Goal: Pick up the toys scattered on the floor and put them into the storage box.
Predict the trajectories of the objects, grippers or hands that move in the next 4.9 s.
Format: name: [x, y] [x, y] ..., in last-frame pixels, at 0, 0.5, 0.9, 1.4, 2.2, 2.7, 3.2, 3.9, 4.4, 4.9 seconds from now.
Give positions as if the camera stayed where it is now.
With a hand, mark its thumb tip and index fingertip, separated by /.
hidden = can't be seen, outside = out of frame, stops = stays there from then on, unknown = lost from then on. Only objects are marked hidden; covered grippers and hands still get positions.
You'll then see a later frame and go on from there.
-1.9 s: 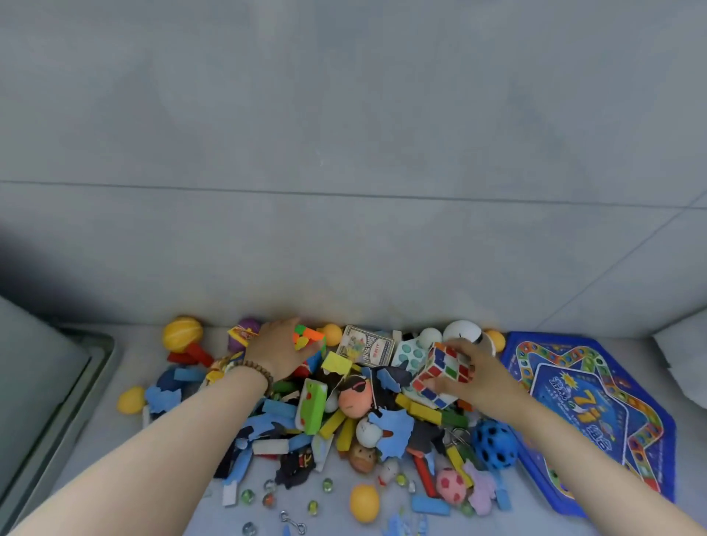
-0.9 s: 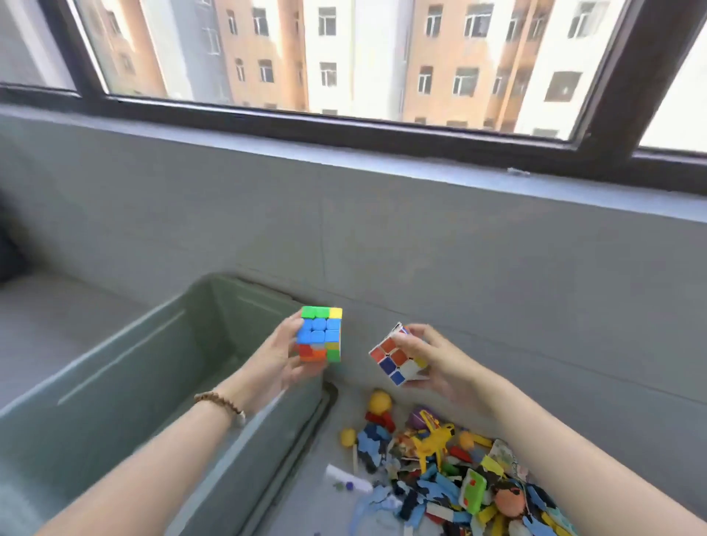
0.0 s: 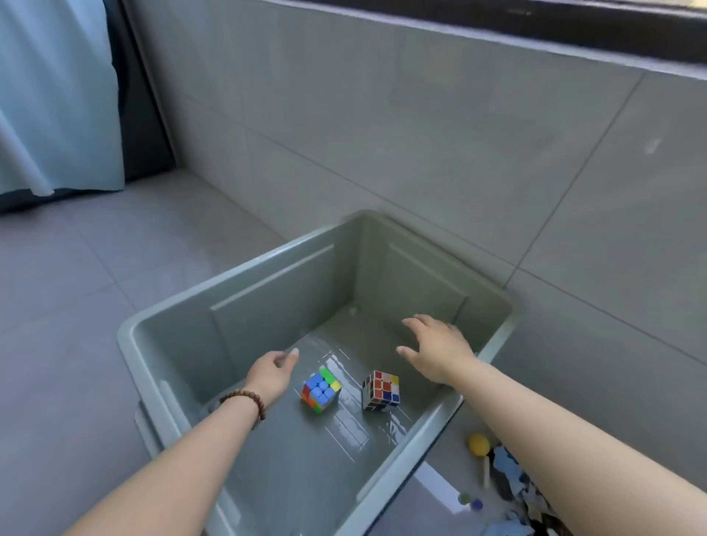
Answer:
yellow toy airplane: [615, 498] [615, 498] [615, 498] [621, 503] [628, 509] [624, 504] outside [305, 348] [287, 395] [293, 398]
green and white toy: outside outside outside outside outside outside outside [380, 346] [335, 421] [335, 421]
small yellow cube: outside outside outside outside outside hidden hidden [404, 356] [362, 381] [362, 381]
pointed blue puzzle piece: hidden hidden hidden hidden hidden hidden outside [415, 325] [342, 455] [342, 455]
left hand: [295, 350]/[287, 361] [585, 426]/[521, 362] [628, 505]/[576, 463] [634, 527]/[608, 495] [627, 520]/[619, 509] [621, 511]/[609, 502] outside/[680, 397] [319, 333]/[313, 352] [274, 363]/[258, 381] [435, 323]/[405, 299]
right hand: [399, 340]/[405, 313] [689, 465]/[683, 409] outside outside outside outside outside [374, 330]/[385, 349] [362, 367]/[391, 347] [552, 361]/[555, 321]

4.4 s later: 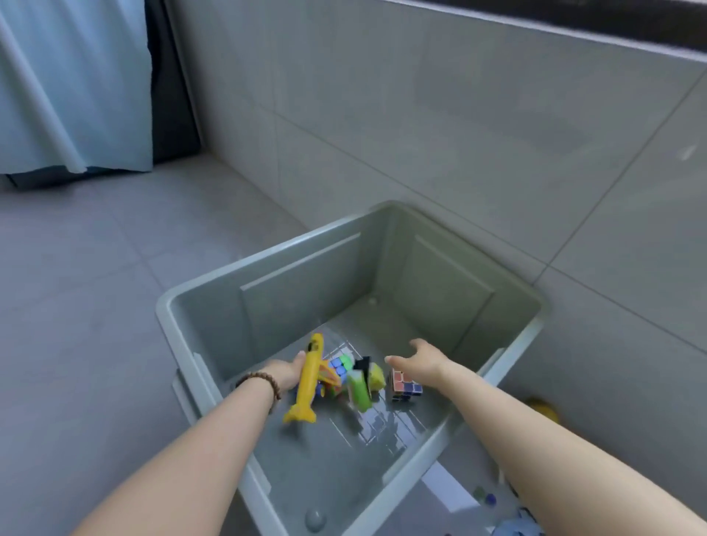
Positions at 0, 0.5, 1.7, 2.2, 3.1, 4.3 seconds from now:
yellow mini basketball: [541, 413] [541, 413] [526, 415] [523, 418] [329, 340] [412, 328]
purple mini basketball: [604, 467] [604, 467] [596, 467] [607, 471] [427, 344] [390, 339]
left hand: [299, 345]/[282, 362] [468, 314]/[436, 289] [559, 427]/[543, 395] [574, 434]/[548, 404] [374, 345]/[351, 327] [597, 413]/[581, 380]
right hand: [385, 355]/[414, 338] [585, 360]/[589, 321] [589, 468]/[593, 460] [613, 473]/[627, 455] [425, 365]/[435, 332] [627, 473]/[629, 448]

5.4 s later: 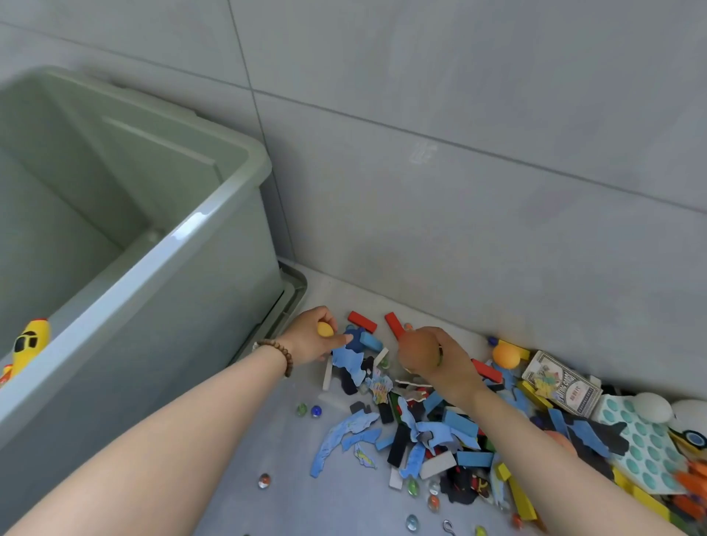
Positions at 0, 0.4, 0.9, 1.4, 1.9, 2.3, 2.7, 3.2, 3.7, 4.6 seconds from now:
yellow ping-pong ball: [324, 329] [329, 335] [328, 328] [94, 196] outside hidden hidden hidden hidden hidden
small blue ball: [352, 336] [350, 337] [351, 327] [170, 151] outside outside outside hidden hidden hidden
multicolored patterned ball: [419, 350] [410, 350] [413, 342] [380, 222] [139, 282] [101, 293] [65, 304] stops
peach ball with black print: [559, 444] [559, 444] [559, 444] [559, 444] [559, 444] [559, 444] [559, 444] [559, 444] [557, 456] [595, 387]
white and black capsule ball: [690, 425] [690, 425] [690, 425] [690, 425] [690, 425] [690, 425] [690, 425] [690, 425] [690, 425] outside
left hand: [351, 334]/[336, 330] [358, 344]/[349, 326] [363, 332]/[344, 325] [197, 135]/[229, 131] outside outside [332, 256]/[311, 204] [548, 440]/[530, 386] [572, 481]/[556, 423] [625, 395]/[591, 370]
right hand: [409, 364]/[414, 338] [394, 363]/[404, 331] [401, 347]/[410, 323] [314, 175]/[333, 175] outside/[64, 257] [73, 225]/[99, 172] [585, 343]/[587, 270] [605, 494]/[610, 452] [667, 452]/[682, 427] [701, 420]/outside

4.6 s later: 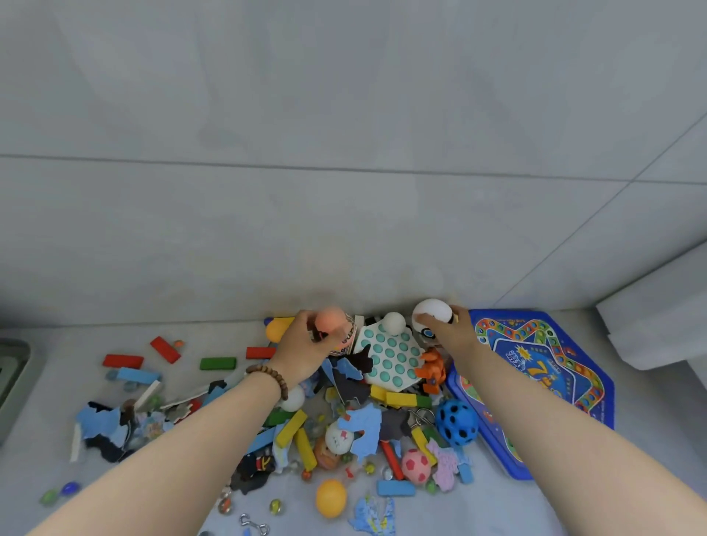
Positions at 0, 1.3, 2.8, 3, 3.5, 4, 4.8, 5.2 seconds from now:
broad blue puzzle piece: [362, 429] [362, 429] [362, 429] [362, 429] [364, 423] [303, 390] [281, 393] [272, 363]
orange toy figure: [431, 371] [431, 371] [431, 371] [433, 368] [437, 367] [375, 361] [316, 381] [310, 355]
white printed ping-pong ball: [339, 438] [339, 438] [339, 438] [342, 438] [339, 430] hidden hidden [254, 388]

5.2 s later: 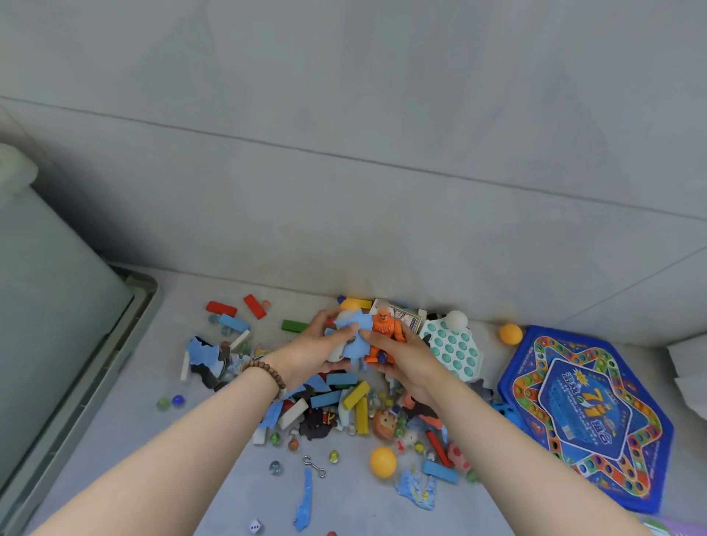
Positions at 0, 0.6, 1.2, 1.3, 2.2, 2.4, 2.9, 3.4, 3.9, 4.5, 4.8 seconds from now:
broad blue puzzle piece: [353, 334] outside outside stops
orange toy figure: [384, 334] outside outside stops
white printed ping-pong ball: [335, 351] outside outside outside hidden hidden hidden hidden hidden hidden hidden
orange ping-pong ball: [382, 462] [382, 462] [382, 462] [382, 462] [382, 462] [382, 462] [383, 465] [418, 427] [439, 446] [427, 416] [360, 332]
pink spotted ball: [460, 456] [460, 456] [460, 456] [460, 456] [460, 456] [460, 456] [460, 456] [460, 456] [462, 454] [463, 421] [388, 299]
blue ball with black holes: [505, 412] [505, 412] [505, 412] [505, 412] [505, 412] [505, 412] [497, 420] [502, 424] [512, 437] [499, 447] [478, 361]
left hand: [357, 322]/[350, 312] outside outside outside [340, 328]/[316, 302] [396, 365]/[373, 338] [394, 472]/[383, 446] [436, 443]/[435, 420] [468, 466]/[465, 431] [472, 419]/[459, 412] [385, 295]/[385, 310]
right hand: [360, 334]/[363, 322] outside outside outside [500, 378]/[517, 332] [502, 420]/[521, 387] [485, 434]/[496, 396] [488, 433]/[501, 398] [506, 425]/[508, 417] [513, 434]/[495, 424] [477, 341]/[460, 334]

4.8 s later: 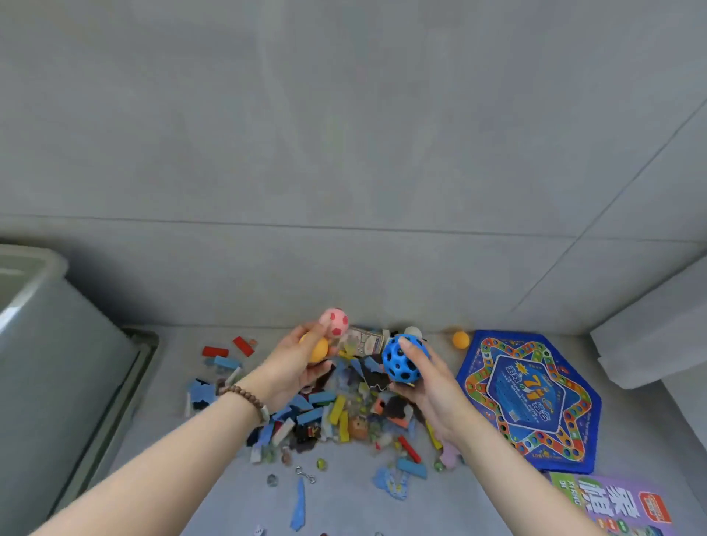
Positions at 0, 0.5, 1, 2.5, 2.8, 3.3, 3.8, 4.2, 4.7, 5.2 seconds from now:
orange ping-pong ball: [317, 350] outside hidden hidden hidden hidden hidden hidden hidden hidden
pink spotted ball: [334, 323] outside hidden hidden hidden hidden hidden hidden hidden hidden
blue ball with black holes: [405, 359] [15, 323] outside stops
playing card box: [363, 341] [363, 341] [363, 341] [363, 341] [363, 341] [362, 346] [365, 342] [310, 303] outside outside
white and teal pop-it toy: [408, 361] [408, 361] [408, 361] [408, 361] [408, 361] [410, 366] [412, 362] [370, 322] outside outside
plain white ping-pong ball: [412, 333] [412, 333] [412, 333] [412, 333] [412, 333] [412, 333] [412, 331] [367, 279] outside outside
left hand: [328, 320]/[333, 331] outside outside [354, 363]/[348, 356] [360, 346]/[349, 336] [354, 345]/[348, 343] [359, 343]/[358, 341] [300, 307]/[309, 309] outside outside
right hand: [397, 344]/[391, 341] outside outside [413, 356]/[439, 353] [411, 347]/[428, 354] [422, 350]/[426, 349] [420, 350]/[425, 345] [380, 303]/[381, 298] outside outside

